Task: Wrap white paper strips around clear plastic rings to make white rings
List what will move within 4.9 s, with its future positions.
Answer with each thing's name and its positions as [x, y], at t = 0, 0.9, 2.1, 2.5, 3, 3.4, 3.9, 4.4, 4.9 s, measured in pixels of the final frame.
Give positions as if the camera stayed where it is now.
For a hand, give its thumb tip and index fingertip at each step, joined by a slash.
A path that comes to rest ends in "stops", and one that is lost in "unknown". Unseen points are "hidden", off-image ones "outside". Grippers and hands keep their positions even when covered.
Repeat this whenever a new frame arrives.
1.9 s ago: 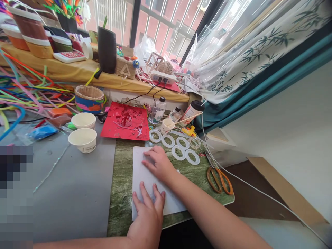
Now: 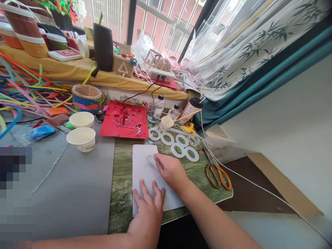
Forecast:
clear plastic ring: [153, 162] [149, 177] [158, 158] [151, 167] [163, 163] [150, 160] [135, 163] [136, 157] [137, 155]
white sandpaper sheet with tan printed back: [155, 181] [155, 181] [155, 181] [155, 181] [155, 181] [155, 181] [153, 183] [162, 191] [166, 189]
left hand: [158, 207]/[164, 190] [157, 207]/[162, 190] [155, 207]/[164, 190] [155, 206]/[162, 189] [163, 194]/[158, 181] [150, 150]/[148, 153] [146, 152]/[136, 156] [138, 145]/[136, 141] [135, 141]/[143, 142]
right hand: [156, 159]/[152, 158] [154, 173]/[150, 167] [161, 161]/[162, 160] [151, 176]/[150, 175] [163, 172]/[162, 171] [155, 177]/[154, 165] [141, 161]/[153, 143] [147, 173]/[159, 145] [157, 165]/[162, 146]

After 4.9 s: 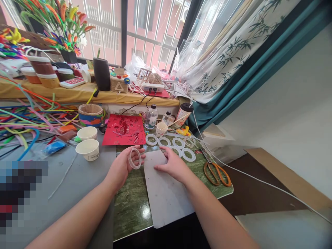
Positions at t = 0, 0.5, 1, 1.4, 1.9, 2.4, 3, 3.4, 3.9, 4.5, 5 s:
clear plastic ring: [135, 158] [130, 158] [130, 158] [135, 162] [134, 162] [134, 162] [135, 162] [137, 162] [138, 162] [141, 162] [138, 168]
white sandpaper sheet with tan printed back: [166, 190] [207, 170] [180, 183] [169, 182] [165, 178] [166, 180] [169, 184] [165, 182] [163, 182] [154, 179] [151, 185]
left hand: [133, 146]/[140, 147] [126, 145]/[136, 145] [128, 145]/[137, 145] [137, 154]/[140, 154] [133, 150]/[135, 155] [135, 150]/[138, 156] [134, 151]/[135, 156] [137, 153]/[138, 158] [137, 159]/[138, 159] [145, 162]/[144, 150] [145, 171]/[147, 158]
right hand: [154, 167]/[159, 150] [189, 165]/[190, 155] [159, 178]/[151, 172] [146, 185]/[137, 163] [137, 183]/[129, 167] [138, 178]/[130, 177] [138, 183]/[132, 179] [136, 183]/[130, 189] [134, 180]/[132, 189] [142, 172]/[137, 180] [135, 179]/[136, 191]

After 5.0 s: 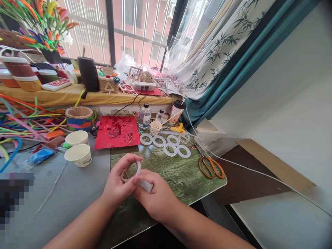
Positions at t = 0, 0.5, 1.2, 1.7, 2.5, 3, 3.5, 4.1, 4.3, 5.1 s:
clear plastic ring: [131, 171] [132, 172] [131, 167] [130, 163] [117, 155] [120, 161] [121, 157] [121, 160] [122, 158] [117, 156]
white sandpaper sheet with tan printed back: [147, 187] [148, 189] [154, 215] [151, 183] [147, 169] [150, 179] [151, 168] [150, 174] [154, 220] [149, 176]
left hand: [139, 174]/[141, 160] [137, 176]/[141, 163] [131, 173]/[136, 159] [129, 158]/[134, 155] [112, 147]/[121, 146] [111, 149]/[122, 147] [120, 150]/[129, 147] [112, 148]/[128, 152] [113, 153]/[126, 150] [110, 149]/[123, 148]
right hand: [128, 183]/[130, 195] [130, 185]/[125, 198] [128, 187]/[137, 193] [129, 196]/[124, 187] [125, 183]/[114, 164] [116, 183]/[108, 171] [136, 179]/[125, 163] [127, 187]/[118, 168] [122, 185]/[116, 187] [120, 183]/[111, 170]

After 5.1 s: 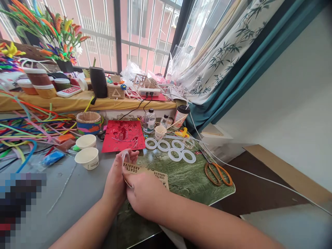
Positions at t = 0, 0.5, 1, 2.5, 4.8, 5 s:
clear plastic ring: [125, 160] [123, 160] [147, 176] [149, 186] [158, 181] [158, 181]
white sandpaper sheet with tan printed back: [155, 180] [173, 205] [163, 204] [158, 193] [147, 199] [147, 201]
orange-handled scissors: [215, 168] [215, 168] [215, 168] [215, 168] [235, 190] [241, 199]
left hand: [119, 153]/[130, 152] [117, 151]/[128, 149] [154, 178]/[154, 173] [151, 197]/[157, 183] [167, 197]/[162, 175] [167, 193]/[164, 173]
right hand: [127, 186]/[118, 173] [164, 161]/[158, 159] [168, 164]/[166, 165] [174, 187]/[174, 173] [234, 196]/[235, 189] [236, 206]/[242, 202]

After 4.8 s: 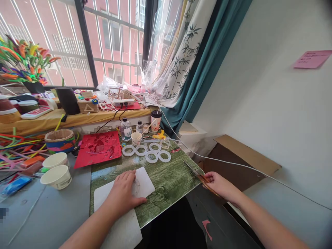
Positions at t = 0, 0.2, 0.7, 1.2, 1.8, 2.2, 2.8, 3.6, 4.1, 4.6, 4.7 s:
clear plastic ring: [133, 186] [133, 186] [127, 185] [132, 189] [120, 180] [123, 181] [125, 184] [130, 191] stops
white sandpaper sheet with tan printed back: [122, 206] [122, 208] [122, 208] [123, 212] [117, 210] [120, 209] [120, 211] [121, 213] [121, 213] stops
orange-handled scissors: [203, 179] [208, 186] [186, 203] [175, 200] [161, 195] [158, 201] [158, 213] [159, 219] stops
left hand: [143, 200]/[137, 180] [142, 196]/[138, 177] [138, 188]/[134, 174] [140, 199]/[137, 179] [131, 180]/[128, 170] [133, 182]/[129, 170] [133, 187]/[132, 174] [136, 199]/[138, 184] stops
right hand: [202, 185]/[204, 178] [204, 193]/[209, 188] [189, 208]/[187, 220] unknown

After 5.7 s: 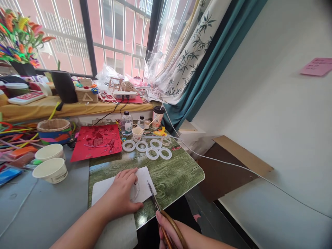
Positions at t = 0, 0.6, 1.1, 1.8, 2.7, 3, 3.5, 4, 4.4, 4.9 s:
clear plastic ring: [133, 190] [132, 192] [134, 196] [134, 198] [134, 198] [133, 197] [134, 200] [134, 200] [133, 194] [135, 191]
orange-handled scissors: [160, 213] [159, 204] [159, 207] [159, 201] [159, 204] [159, 203] [159, 200] [159, 198] [164, 194] [188, 160]
left hand: [137, 206]/[136, 186] [136, 204]/[140, 176] [138, 207]/[143, 177] [137, 211]/[141, 190] [139, 210]/[141, 192] [138, 208]/[140, 191] [139, 212]/[141, 194] [139, 212]/[141, 193] [138, 203]/[140, 183] [141, 201]/[142, 184]
right hand: [155, 209]/[159, 238] [155, 198]/[156, 225] [157, 200]/[156, 233] [156, 195]/[152, 223] [150, 198]/[155, 225] [153, 196]/[153, 224] [157, 190]/[150, 217] [155, 190]/[153, 213] [159, 185]/[158, 206] [187, 163]/[191, 167]

